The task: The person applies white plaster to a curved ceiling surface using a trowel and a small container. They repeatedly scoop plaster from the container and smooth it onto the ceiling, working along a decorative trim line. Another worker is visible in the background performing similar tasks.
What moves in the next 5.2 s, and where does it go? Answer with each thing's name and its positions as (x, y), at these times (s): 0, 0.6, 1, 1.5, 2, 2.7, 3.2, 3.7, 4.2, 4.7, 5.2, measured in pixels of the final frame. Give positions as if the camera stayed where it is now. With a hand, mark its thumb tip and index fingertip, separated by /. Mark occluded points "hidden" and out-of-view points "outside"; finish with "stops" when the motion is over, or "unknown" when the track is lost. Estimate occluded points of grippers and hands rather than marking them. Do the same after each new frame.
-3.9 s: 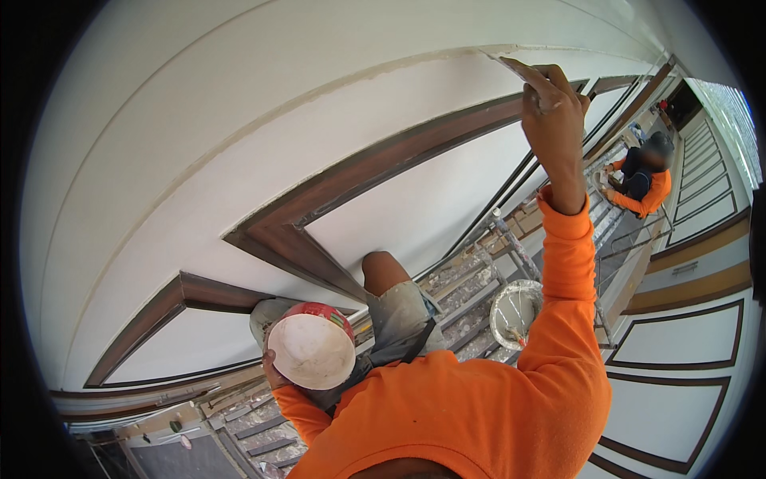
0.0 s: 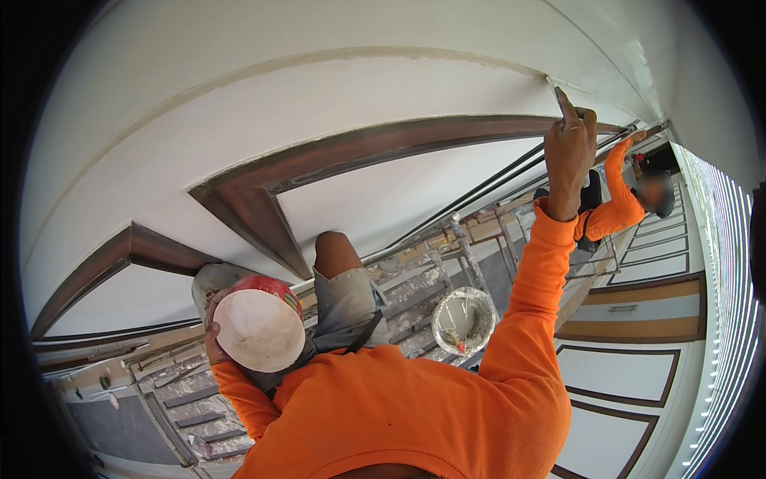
red and white plaster tub: (259, 326) (259, 325) (256, 325) (257, 307) (277, 287) (264, 272) (278, 265) (284, 265) (249, 318) (236, 321) (240, 319)
putty knife (trowel): (560, 102) (560, 102) (527, 115) (378, 260) (384, 263) (334, 290) (288, 305) (299, 313) (516, 194) (541, 111) (540, 104)
left hand: (213, 325)/(227, 291) (211, 323)/(229, 291) (213, 319)/(235, 295) (217, 299)/(227, 276) (235, 289)/(239, 250) (218, 287)/(210, 231) (239, 283)/(226, 224) (246, 278)/(233, 227) (205, 311)/(222, 275) (193, 316)/(211, 295) (199, 314)/(215, 294)
right hand: (561, 124)/(560, 92) (564, 125)/(561, 93) (530, 145)/(531, 104) (373, 276)/(369, 259) (385, 275)/(377, 271) (356, 318)/(341, 292) (304, 322)/(292, 303) (317, 330)/(305, 316) (496, 206)/(513, 185) (535, 124)/(549, 107) (536, 121)/(548, 100)

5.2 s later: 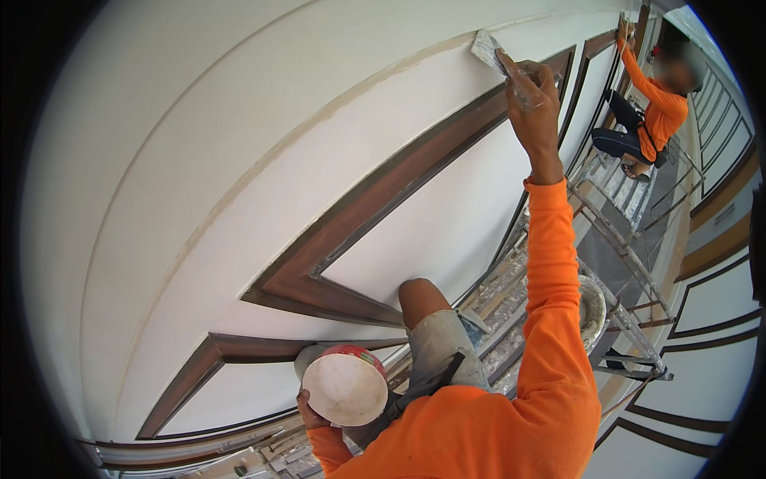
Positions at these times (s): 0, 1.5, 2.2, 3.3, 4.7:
putty knife (trowel): (500, 63) (521, 52) (525, 45) stops
right hand: (511, 82)/(501, 55) (540, 73)/(518, 40) (547, 67)/(524, 36) (547, 64)/(529, 34) (550, 63)/(521, 31)

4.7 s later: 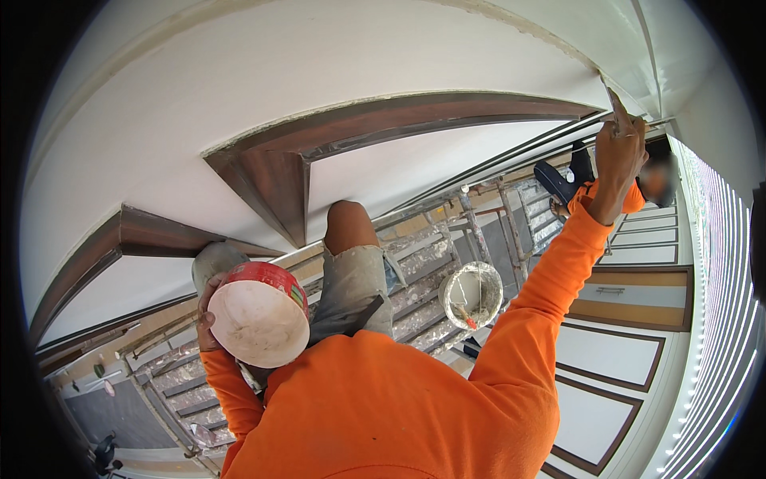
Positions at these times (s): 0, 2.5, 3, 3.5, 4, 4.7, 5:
right hand: (613, 125)/(614, 91) (609, 119)/(618, 100) (603, 112)/(608, 91) (618, 124)/(621, 104) (612, 123)/(614, 94) (616, 124)/(618, 97) (609, 131)/(610, 100)

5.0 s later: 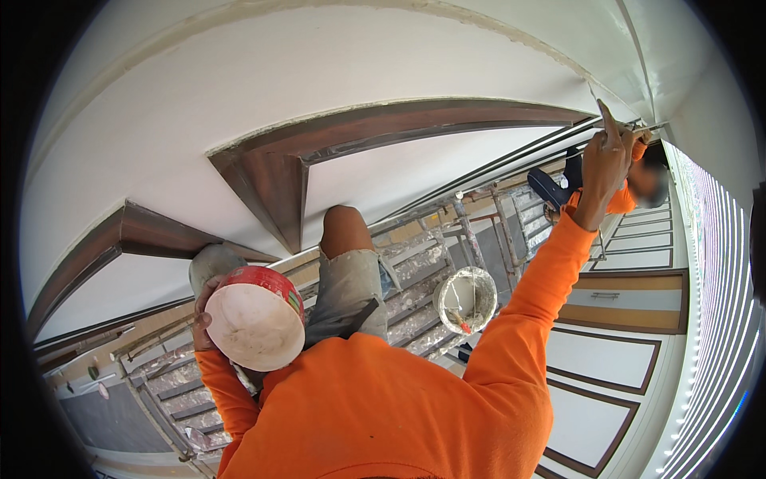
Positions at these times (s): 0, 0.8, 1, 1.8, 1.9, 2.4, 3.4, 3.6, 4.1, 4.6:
red and white plaster tub: (255, 320) (316, 281) (358, 256) (389, 235) (394, 233) (382, 233) (506, 223) (505, 204) (534, 224) (535, 231)
putty knife (trowel): (600, 108) (465, 235) (428, 243) (400, 240) (399, 238) (394, 235) (456, 267) (459, 266) (495, 295) (507, 325)
left hand: (207, 313)/(227, 277) (280, 262)/(302, 198) (344, 227)/(364, 158) (397, 204)/(398, 133) (404, 201)/(403, 130) (405, 200)/(376, 121) (514, 184)/(503, 178) (507, 171)/(501, 167) (533, 196)/(528, 197) (539, 212)/(529, 198)
right hand: (603, 136)/(604, 106) (462, 237)/(460, 227) (431, 240)/(428, 230) (392, 235)/(403, 229) (391, 232)/(403, 226) (386, 228)/(396, 224) (444, 258)/(450, 263) (459, 260)/(459, 265) (492, 286)/(496, 293) (506, 316)/(509, 322)

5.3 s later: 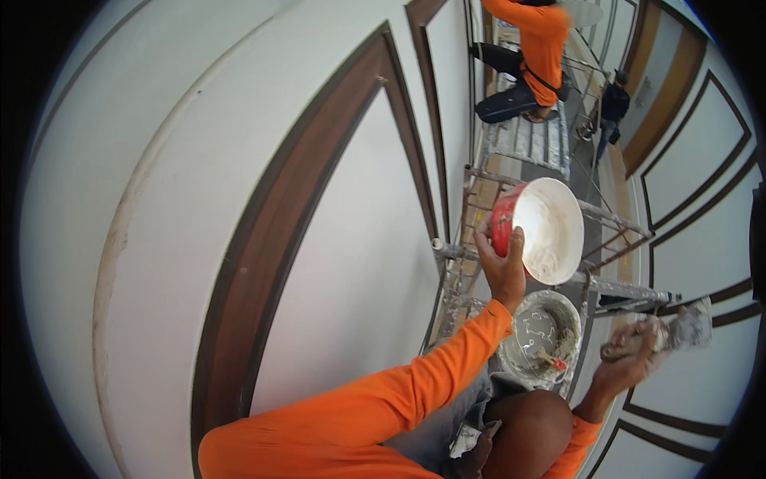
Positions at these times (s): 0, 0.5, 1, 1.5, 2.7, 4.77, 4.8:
red and white plaster tub: (539, 231) (477, 220) (459, 240) (445, 254) (446, 249) (462, 252) (462, 252)
putty knife (trowel): (664, 334) (661, 280) (641, 236) (472, 272) (475, 235) (249, 72) (247, 73)
left hand: (512, 228)/(491, 215) (449, 216)/(434, 205) (411, 227)/(414, 211) (396, 242)/(401, 215) (409, 238)/(405, 224) (444, 234)/(428, 223) (444, 234)/(428, 223)
right hand: (650, 327)/(655, 318) (654, 282)/(659, 257) (636, 247)/(643, 211) (487, 282)/(481, 261) (481, 248)/(475, 233) (295, 79)/(246, 73) (294, 81)/(245, 75)

